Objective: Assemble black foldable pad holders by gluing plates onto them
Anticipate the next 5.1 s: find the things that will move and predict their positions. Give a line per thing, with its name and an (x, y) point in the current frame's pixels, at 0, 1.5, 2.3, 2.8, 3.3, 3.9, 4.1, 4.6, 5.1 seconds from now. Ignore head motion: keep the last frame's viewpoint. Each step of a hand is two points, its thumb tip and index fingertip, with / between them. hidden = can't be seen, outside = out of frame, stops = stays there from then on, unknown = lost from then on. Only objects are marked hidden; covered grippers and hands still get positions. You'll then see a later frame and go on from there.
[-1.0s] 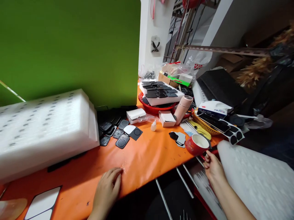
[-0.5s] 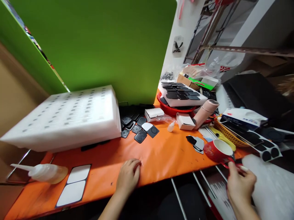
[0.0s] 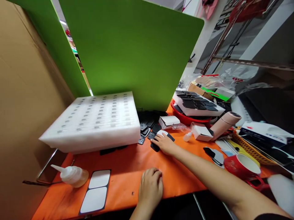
white and black pad sheet: (166, 135) (177, 149) stops
thin metal tool: hidden (180, 147) (204, 215) (184, 191) (180, 193) (179, 198) (181, 200) (182, 194) hidden
black foldable pad holder: (155, 145) (171, 189) (158, 186) (166, 191) (173, 194) (172, 193) (173, 194) (176, 206) (176, 199)
left hand: (159, 176)/(163, 174) (179, 192)/(175, 181) (157, 173)/(161, 171) (173, 212)/(175, 192) outside/(175, 184) outside/(173, 182) outside/(172, 183) (187, 212)/(179, 193) outside/(174, 195)
right hand: (158, 142)/(151, 140) (181, 152)/(175, 147) (199, 195)/(194, 200) (187, 194)/(182, 203) (181, 197)/(180, 202) (182, 200)/(181, 209) (182, 205)/(180, 209) (182, 189)/(181, 204) (180, 199)/(187, 213)

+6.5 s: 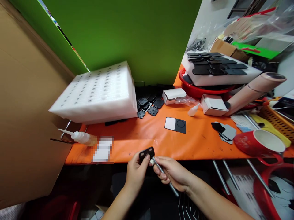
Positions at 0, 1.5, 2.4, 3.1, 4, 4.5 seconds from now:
thin metal tool: (165, 176) (185, 162) hidden (167, 156) (165, 158) (168, 164)
black foldable pad holder: (147, 156) (133, 144) stops
black foldable pad holder: (156, 108) (156, 110) (153, 145) (164, 154) (162, 163) (166, 160)
left hand: (149, 155)/(149, 156) (155, 118)/(154, 113) (161, 149)/(160, 145) (161, 172)/(164, 149) (164, 179)/(162, 151) (158, 183)/(166, 158)
right hand: (154, 157)/(152, 165) (178, 152)/(173, 152) unknown

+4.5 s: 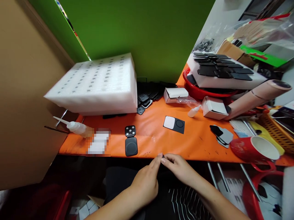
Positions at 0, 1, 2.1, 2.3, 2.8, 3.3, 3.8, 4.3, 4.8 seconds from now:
thin metal tool: (164, 163) (170, 178) (170, 159) (165, 130) (167, 125) (170, 120) (166, 135) (164, 145) hidden
black foldable pad holder: (162, 158) (157, 164) (146, 141) (144, 141) stops
black foldable pad holder: (141, 110) (141, 110) (141, 110) (141, 110) (139, 108) (159, 124) (158, 142) (161, 144) (158, 146)
left hand: (152, 180)/(163, 156) (155, 168)/(163, 156) (147, 136)/(146, 129) (145, 133)/(144, 122) (151, 146)/(150, 132) (150, 142)/(151, 126) (163, 147)/(163, 139) (158, 157)/(161, 139) (156, 163)/(158, 138)
right hand: (161, 160)/(164, 167) (161, 154)/(162, 163) (165, 139)/(163, 146) (157, 127)/(157, 131) (135, 115)/(139, 110) (163, 125)/(168, 126) (168, 136)/(164, 139) (159, 150)/(162, 151) (161, 152)/(160, 155)

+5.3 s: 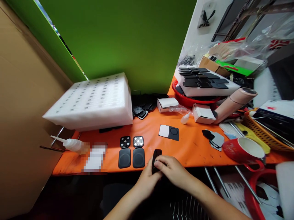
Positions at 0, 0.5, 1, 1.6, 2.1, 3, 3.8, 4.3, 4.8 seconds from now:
thin metal tool: hidden hidden (158, 160) (171, 184) (164, 180) (180, 173) (184, 151) (176, 147) (175, 136)
black foldable pad holder: (157, 161) (158, 160) (150, 163) (156, 175) (148, 163) (156, 151) (150, 146) stops
left hand: (161, 172)/(158, 153) (157, 175)/(159, 155) (154, 161)/(154, 156) (155, 180)/(163, 168) (151, 162)/(152, 162) (156, 141)/(154, 132) (179, 191)/(193, 185) unknown
right hand: (155, 161)/(156, 168) (161, 159)/(158, 164) (159, 155)/(158, 166) (160, 167)/(161, 176) (156, 164)/(156, 173) (176, 152)/(172, 159) (180, 137)/(178, 142) (173, 134)/(171, 139) (175, 134)/(174, 138)

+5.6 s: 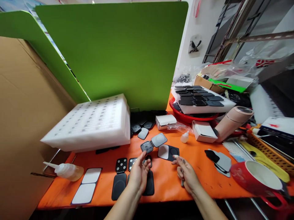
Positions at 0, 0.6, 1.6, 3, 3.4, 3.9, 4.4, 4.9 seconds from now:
thin metal tool: (181, 172) (170, 189) (161, 184) hidden hidden hidden (163, 189) (171, 216)
black foldable pad holder: (153, 143) (146, 177) (156, 183) (158, 188) (158, 191) (156, 185) (153, 188) (155, 200)
left hand: (142, 154)/(144, 152) (154, 183)/(155, 170) (155, 204)/(157, 173) (155, 211)/(159, 177) (158, 216)/(160, 180) (156, 208)/(156, 175) (157, 191)/(161, 193) (154, 204)/(162, 194)
right hand: (178, 157)/(174, 158) (164, 185)/(162, 187) (157, 188)/(158, 188) (162, 186)/(160, 191) (159, 184)/(161, 194) (157, 195)/(157, 201) (161, 181)/(161, 194) (159, 192)/(162, 207)

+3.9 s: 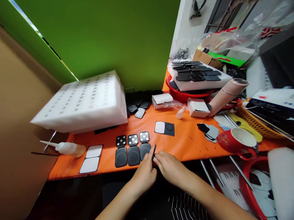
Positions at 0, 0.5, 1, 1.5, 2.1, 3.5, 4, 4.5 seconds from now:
white and black pad sheet: (164, 128) (164, 128) (164, 128) (164, 128) (164, 128) (164, 128) (161, 119) (162, 115)
thin metal tool: hidden (160, 154) (167, 171) (161, 170) (166, 182) (166, 129) (164, 127) (165, 125)
black foldable pad holder: (153, 153) (151, 155) (153, 163) (142, 155) (153, 170) (156, 147) stops
left hand: (154, 169)/(154, 146) (155, 156)/(158, 158) (152, 165)/(159, 158) (145, 155)/(147, 156) (153, 174)/(159, 167) (157, 160)/(156, 145) (144, 120)/(142, 114) (144, 121)/(143, 119)
right hand: (155, 159)/(155, 164) (158, 148)/(158, 159) (157, 156)/(160, 166) (154, 153)/(151, 162) (154, 162)/(154, 171) (165, 131)/(165, 128) (165, 129)/(162, 125) (166, 126)/(164, 122)

